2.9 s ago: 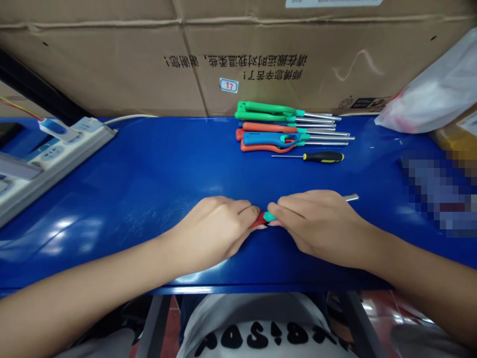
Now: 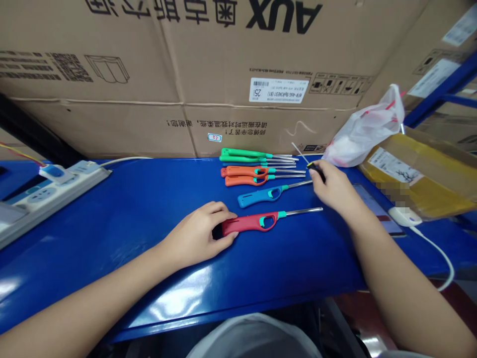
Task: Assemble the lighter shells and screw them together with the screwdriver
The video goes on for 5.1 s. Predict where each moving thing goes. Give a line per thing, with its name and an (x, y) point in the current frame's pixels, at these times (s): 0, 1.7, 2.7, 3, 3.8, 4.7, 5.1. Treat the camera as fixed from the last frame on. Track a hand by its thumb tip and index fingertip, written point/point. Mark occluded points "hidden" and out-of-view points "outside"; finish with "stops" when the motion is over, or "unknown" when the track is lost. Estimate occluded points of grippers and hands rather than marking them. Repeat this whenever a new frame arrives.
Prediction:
black and yellow screwdriver: (315, 168) hidden (273, 179) (268, 187) (265, 191) (261, 194) (265, 192)
blue utility lighter: (267, 195) (260, 166) (250, 170) stops
left hand: (235, 232)/(240, 221) (245, 177)/(245, 163) (242, 218)/(244, 211) (236, 220)/(239, 219) (236, 226)/(240, 221) (231, 224)/(238, 209) (240, 238)/(240, 206)

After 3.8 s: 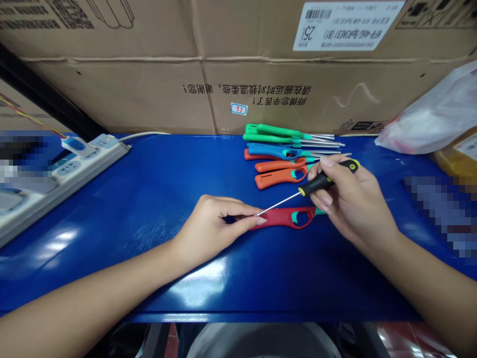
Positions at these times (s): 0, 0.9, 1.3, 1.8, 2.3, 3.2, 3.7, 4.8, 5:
red utility lighter: (289, 217) (287, 218) (289, 218) (309, 230) (321, 227) (319, 225) (321, 231) (315, 228) (314, 227)
black and yellow screwdriver: (316, 184) (312, 188) (317, 185) (344, 175) (376, 181) (339, 171) (333, 175) (351, 209) (348, 211)
left hand: (265, 221)/(269, 216) (257, 218)/(267, 201) (268, 235)/(270, 198) (277, 240)/(283, 217) (295, 247)/(297, 219) (284, 235)/(294, 222) (289, 240)/(295, 228) (289, 241)/(294, 221) (290, 241)/(294, 222)
right hand: (318, 158)/(324, 173) (318, 162)/(318, 175) (327, 157)/(327, 173) (355, 158)/(358, 152) (405, 139)/(398, 155) (355, 134)/(354, 155) (342, 143)/(343, 161) (349, 186)/(349, 191) (339, 195)/(343, 198)

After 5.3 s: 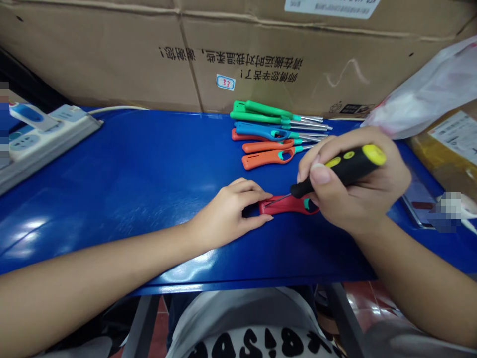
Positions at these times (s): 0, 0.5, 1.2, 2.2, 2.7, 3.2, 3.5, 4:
black and yellow screwdriver: (319, 179) (310, 175) (295, 169) (303, 174) (304, 172) (302, 178) (298, 173) (295, 176)

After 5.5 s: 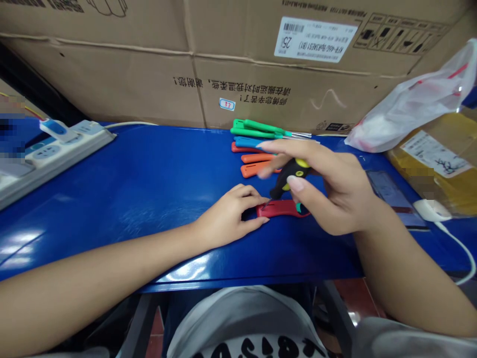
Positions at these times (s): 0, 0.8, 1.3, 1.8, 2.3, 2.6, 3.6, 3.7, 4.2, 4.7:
red utility lighter: (288, 209) (289, 208) (288, 210) (287, 212) (287, 209) (280, 212) (288, 208) (286, 209) (277, 211) (274, 212)
right hand: (283, 184)/(261, 156) (287, 183)/(260, 157) (277, 194)/(261, 165) (270, 196)/(265, 171) (279, 191)/(263, 170) (273, 199)/(266, 182) (281, 189)/(262, 162) (276, 192)/(262, 165) (269, 202)/(262, 179) (268, 198)/(262, 180)

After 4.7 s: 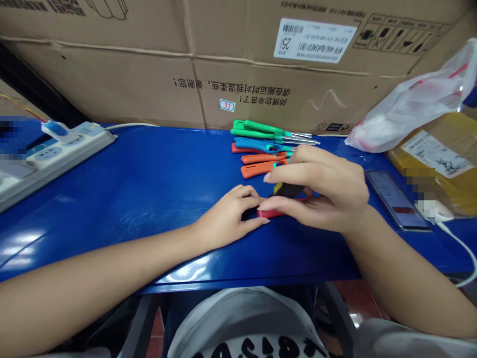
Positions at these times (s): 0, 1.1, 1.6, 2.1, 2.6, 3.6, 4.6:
red utility lighter: (274, 213) (288, 209) (288, 208) (290, 207) (287, 211) (285, 209) (278, 212)
black and yellow screwdriver: (285, 189) (280, 183) (281, 179) (284, 177) (284, 188) (281, 186) (284, 183)
right hand: (268, 199)/(261, 181) (284, 191)/(262, 165) (282, 189)/(263, 157) (295, 180)/(270, 155) (281, 198)/(271, 182) (280, 199)/(259, 178) (266, 200)/(262, 173)

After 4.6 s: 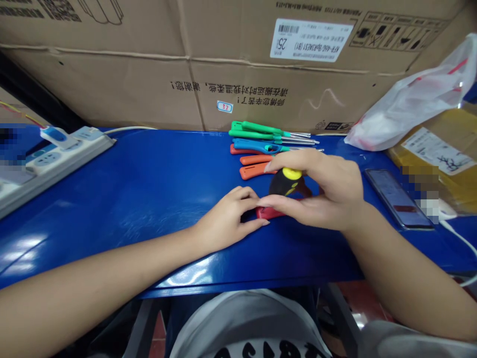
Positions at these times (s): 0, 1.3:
black and yellow screwdriver: (282, 185) (339, 160)
left hand: (269, 221)/(269, 210) (253, 212)/(260, 201)
right hand: (263, 202)/(259, 175) (335, 166)/(336, 162)

